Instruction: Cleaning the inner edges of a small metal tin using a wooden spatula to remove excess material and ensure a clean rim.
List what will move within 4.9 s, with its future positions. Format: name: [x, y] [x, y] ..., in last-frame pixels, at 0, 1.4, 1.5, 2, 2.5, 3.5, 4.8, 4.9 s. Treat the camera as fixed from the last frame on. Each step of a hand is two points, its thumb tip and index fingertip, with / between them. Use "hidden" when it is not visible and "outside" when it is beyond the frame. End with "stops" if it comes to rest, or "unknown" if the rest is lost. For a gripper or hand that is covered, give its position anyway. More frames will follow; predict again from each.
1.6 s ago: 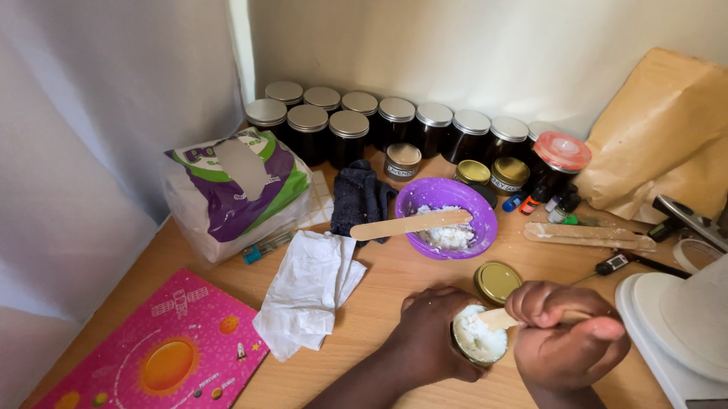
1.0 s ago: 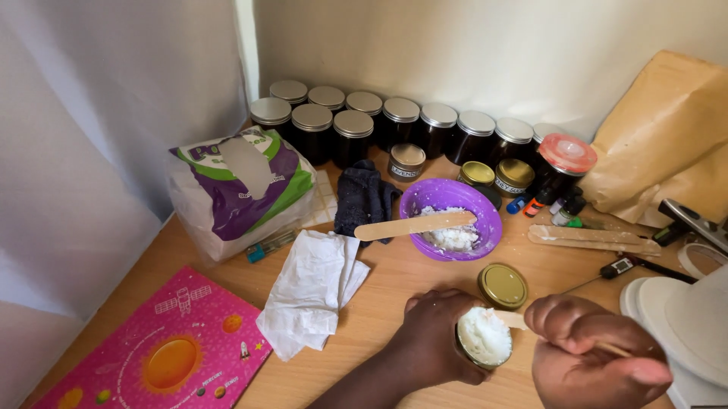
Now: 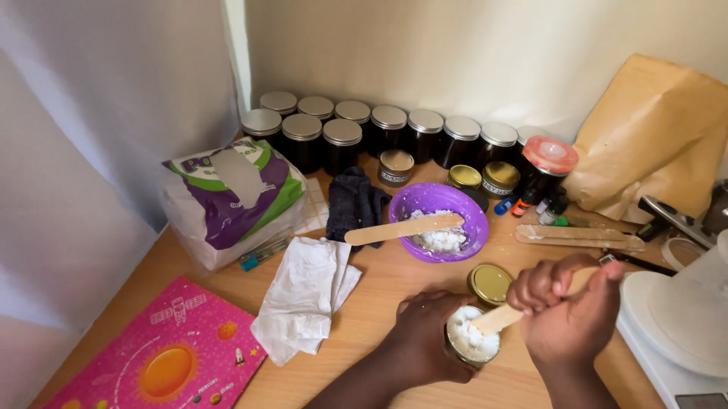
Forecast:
wooden spatula: [532, 300] [531, 318] [529, 316] [531, 297] [545, 324] [524, 316] [538, 322] [531, 319]
left hand: [472, 374]/[480, 306] [480, 377]/[472, 314] [479, 379]/[472, 314] [479, 381]/[473, 313] [482, 381]/[470, 288] [475, 378]/[476, 314] stops
right hand: [621, 267]/[562, 293] [611, 330]/[547, 325] [598, 325]/[543, 321] [608, 268]/[551, 291] [651, 330]/[565, 337] [604, 334]/[537, 325] [631, 343]/[561, 328] [607, 341]/[549, 329]

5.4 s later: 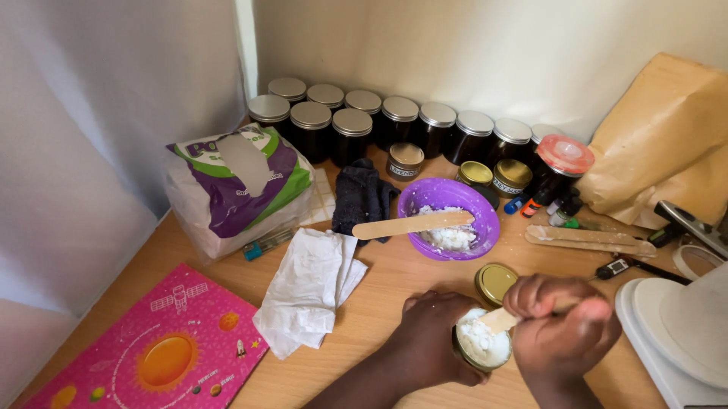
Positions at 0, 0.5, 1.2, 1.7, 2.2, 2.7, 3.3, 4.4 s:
small gold metal tin: [481, 341] [479, 330] [461, 207] [465, 204] hidden hidden hidden [451, 318]
wooden spatula: [530, 311] [553, 299] [544, 236] [537, 237] [535, 251] [554, 245] [544, 253] [523, 247]
left hand: [480, 382]/[486, 316] [485, 367]/[486, 306] [428, 204]/[477, 182] [440, 191]/[494, 186] [450, 193]/[496, 194] [457, 200]/[498, 198] [456, 189]/[493, 185] [456, 274]/[402, 254]
right hand: [606, 312]/[545, 314] [618, 259]/[586, 288] [586, 243]/[551, 235] [577, 243]/[564, 248] [550, 254]/[545, 254] [567, 239]/[554, 242] [561, 255]/[556, 254] [527, 262]/[520, 251]

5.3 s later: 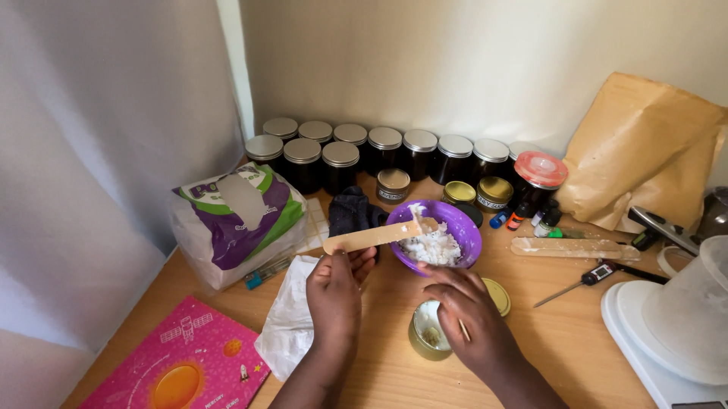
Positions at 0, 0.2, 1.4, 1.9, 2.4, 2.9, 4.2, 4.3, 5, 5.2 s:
wooden spatula: [442, 284] [469, 261] [514, 269] [483, 254] [498, 265] [514, 264] [421, 268] [438, 262] [493, 256] [461, 269]
wooden spatula: [379, 235] [386, 235] [401, 249] [411, 253] [401, 249] [379, 239] [378, 236] [375, 236] [364, 250] [369, 250]
left hand: [339, 248]/[364, 247] [348, 248]/[366, 266] [377, 254]/[388, 264] [385, 258]/[398, 264] [373, 251]/[373, 280] [355, 247]/[363, 264] [339, 247]/[345, 247] [336, 246]/[342, 251] [346, 244]/[349, 244] [360, 255]/[363, 242]
right hand: [443, 302]/[425, 296] [468, 284]/[455, 270] [545, 259]/[517, 275] [502, 254]/[488, 253] [522, 257]/[498, 266] [534, 266]/[527, 265] [433, 315]/[413, 308] [453, 307]/[430, 300] [503, 268]/[500, 263] [470, 292]/[460, 291]

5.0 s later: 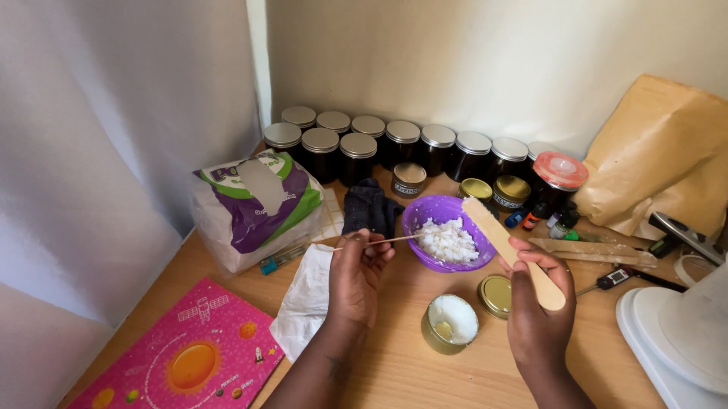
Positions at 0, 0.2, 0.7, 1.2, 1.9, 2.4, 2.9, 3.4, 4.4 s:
small gold metal tin: [449, 324] [449, 324] [449, 324] [449, 324] [449, 324] [449, 324] [449, 324] [480, 333] [475, 342]
wooden spatula: [513, 253] [481, 263] [479, 267] [470, 262] [516, 253] [548, 268] [591, 289] [577, 301] [550, 320]
wooden spatula: [380, 241] [385, 242] [390, 237] [399, 240] [426, 253] [408, 242] stops
left hand: [363, 234]/[365, 234] [376, 246]/[380, 233] [369, 244]/[373, 231] [375, 246]/[390, 232] [412, 251]/[425, 245] [389, 241]/[389, 231] [453, 316]/[412, 262] [484, 372]/[472, 294] [481, 386]/[493, 342]
right hand: [522, 265]/[520, 260] [488, 287]/[479, 286] [487, 289]/[470, 287] [484, 289]/[462, 283] [542, 252]/[534, 261] [585, 264]/[578, 269] [673, 275]/[658, 273] [641, 273]/[624, 272] [586, 311]/[575, 309]

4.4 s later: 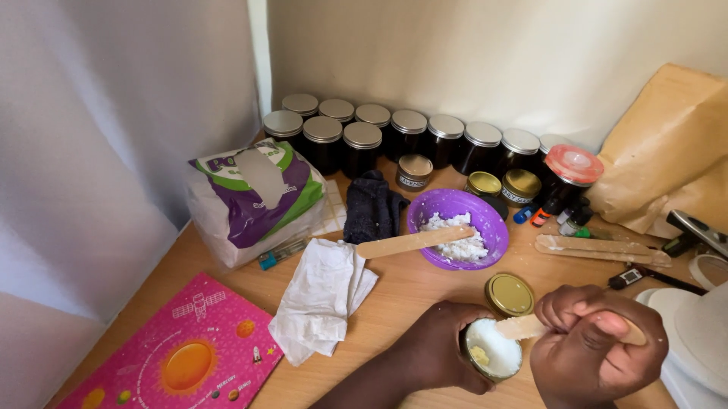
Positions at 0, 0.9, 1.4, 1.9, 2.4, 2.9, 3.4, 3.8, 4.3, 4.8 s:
wooden spatula: [569, 325] [570, 308] [565, 304] [542, 302] [599, 327] [553, 333] [564, 324] [563, 319] [560, 316] [558, 310]
left hand: [489, 389]/[503, 342] [490, 390]/[505, 337] [490, 392]/[502, 337] [490, 391]/[500, 339] [496, 393]/[499, 330] stops
right hand: [612, 317]/[596, 313] [626, 282]/[585, 289] [618, 275]/[583, 283] [582, 261]/[558, 273] [677, 316]/[632, 315] [577, 321]/[564, 315] [603, 305]/[581, 303] [608, 293]/[580, 295] [603, 286]/[571, 296] [605, 276]/[576, 286]

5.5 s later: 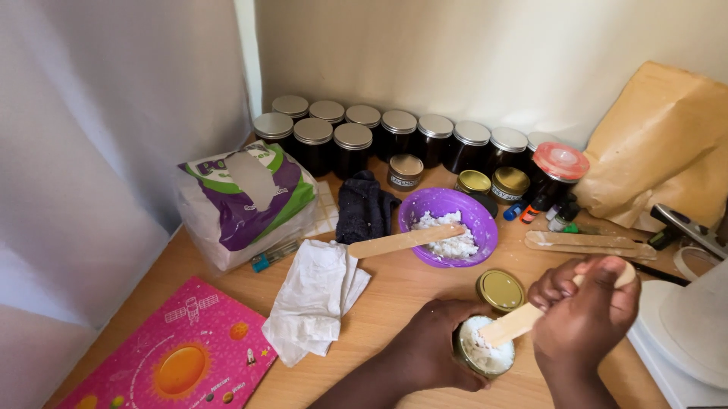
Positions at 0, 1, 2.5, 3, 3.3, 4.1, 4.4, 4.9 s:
wooden spatula: [555, 302] [550, 335] [544, 309] [535, 306] [540, 298] [582, 318] [569, 327] [548, 301]
left hand: [482, 388]/[496, 316] [482, 387]/[489, 317] [483, 387]/[491, 322] [483, 387]/[490, 328] [484, 385]/[492, 324] [486, 396]/[485, 305] [484, 389]/[491, 319] [483, 389]/[490, 323]
right hand: [617, 258]/[585, 274] [579, 332]/[558, 328] [583, 296]/[556, 294] [575, 282]/[544, 289] [595, 262]/[560, 272] [653, 300]/[605, 307] [626, 324]/[585, 317] [605, 271]/[569, 286]

